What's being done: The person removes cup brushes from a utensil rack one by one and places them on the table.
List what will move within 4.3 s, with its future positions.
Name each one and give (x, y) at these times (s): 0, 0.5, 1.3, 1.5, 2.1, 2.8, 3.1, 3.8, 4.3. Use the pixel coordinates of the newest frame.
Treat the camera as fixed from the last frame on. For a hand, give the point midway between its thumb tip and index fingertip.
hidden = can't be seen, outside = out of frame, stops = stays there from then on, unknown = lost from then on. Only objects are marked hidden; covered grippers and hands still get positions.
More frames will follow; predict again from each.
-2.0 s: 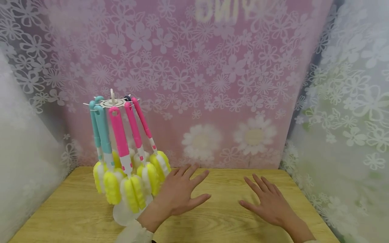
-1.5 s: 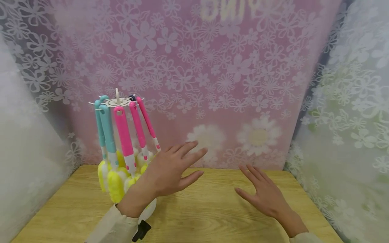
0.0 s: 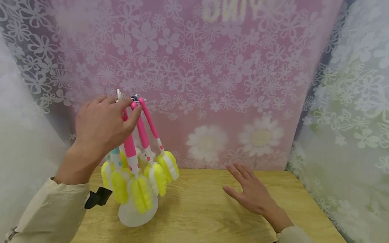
pink-handled yellow sponge brush: (158, 140) (158, 140) (155, 146) (154, 146) (167, 142) (185, 173) (183, 191) (179, 205) (179, 207)
right hand: (229, 176) (201, 158) (155, 140) (152, 141) (166, 134) (186, 157) (185, 175) (182, 193) (181, 195)

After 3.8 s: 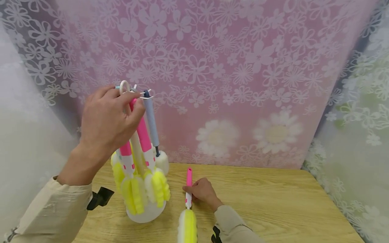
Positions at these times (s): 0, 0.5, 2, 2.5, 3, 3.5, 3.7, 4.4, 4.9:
blue-handled white sponge brush: (154, 135) (154, 135) (154, 135) (155, 141) (155, 146) (155, 145) (157, 145) (183, 143) (208, 185)
right hand: (191, 191) (190, 193) (172, 149) (172, 146) (165, 140) (153, 140) (154, 139) (183, 133) (208, 169)

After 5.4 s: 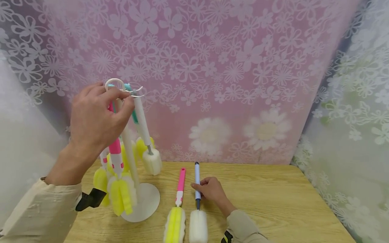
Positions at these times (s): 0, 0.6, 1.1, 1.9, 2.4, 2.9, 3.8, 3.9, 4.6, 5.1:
white-handled white sponge brush: (145, 134) (145, 134) (145, 134) (145, 138) (144, 142) (140, 146) (140, 144) (140, 145) (177, 139) (213, 163)
teal-handled yellow sponge brush: (138, 128) (138, 128) (138, 128) (140, 129) (149, 133) (152, 136) stops
teal-handled yellow sponge brush: hidden hidden hidden hidden (133, 128) hidden hidden hidden (144, 129) (144, 129)
left hand: (133, 97) (133, 97) (133, 98) (129, 98) (120, 99) (117, 99) (127, 101) stops
right hand: (199, 187) (196, 190) (196, 191) (204, 184) (202, 175) (181, 162) (141, 142) (142, 143) (179, 137) (216, 152)

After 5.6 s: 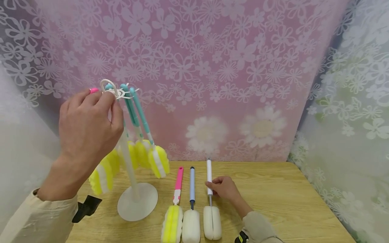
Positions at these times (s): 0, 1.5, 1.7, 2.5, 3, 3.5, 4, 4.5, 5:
teal-handled yellow sponge brush: (149, 134) (148, 136) (146, 139) (141, 145) (141, 144) (143, 144) (178, 141) (225, 163) (228, 192)
teal-handled yellow sponge brush: (139, 129) (141, 131) (139, 132) (136, 134) (139, 134) (141, 135) stops
right hand: (211, 184) (217, 181) (217, 178) (183, 154) (140, 137) (143, 137) (180, 130) (225, 145) (229, 174)

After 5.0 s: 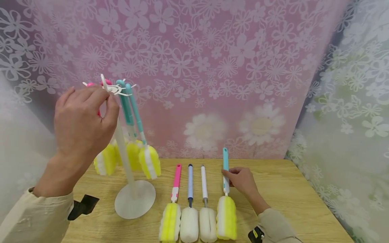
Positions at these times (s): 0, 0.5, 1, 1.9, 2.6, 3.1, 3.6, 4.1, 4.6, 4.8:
teal-handled yellow sponge brush: (226, 190) (229, 197) (222, 199) stops
teal-handled yellow sponge brush: (142, 133) (142, 133) (142, 133) (141, 135) (142, 138) (140, 140) (138, 142) (138, 140) (140, 140) (147, 141)
teal-handled yellow sponge brush: (131, 127) (131, 127) (131, 127) (131, 128) hidden hidden hidden hidden hidden (139, 135)
right hand: (227, 172) (228, 182) (223, 186) (226, 178) (225, 169) (206, 165) (169, 149) (140, 136) (142, 136) (150, 134)

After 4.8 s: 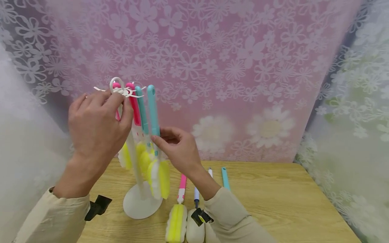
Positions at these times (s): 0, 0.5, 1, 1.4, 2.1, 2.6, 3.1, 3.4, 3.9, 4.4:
teal-handled yellow sponge brush: (156, 142) (238, 140) (261, 174) (256, 196) (249, 203) stops
teal-handled yellow sponge brush: (146, 135) (146, 135) (146, 135) (146, 135) (146, 135) (146, 135) (149, 138) (147, 140) (145, 144) (144, 143)
right hand: (159, 135) (240, 128) (263, 158) (255, 182) (248, 192) (247, 192) (253, 188) (257, 182) (241, 167) (179, 150)

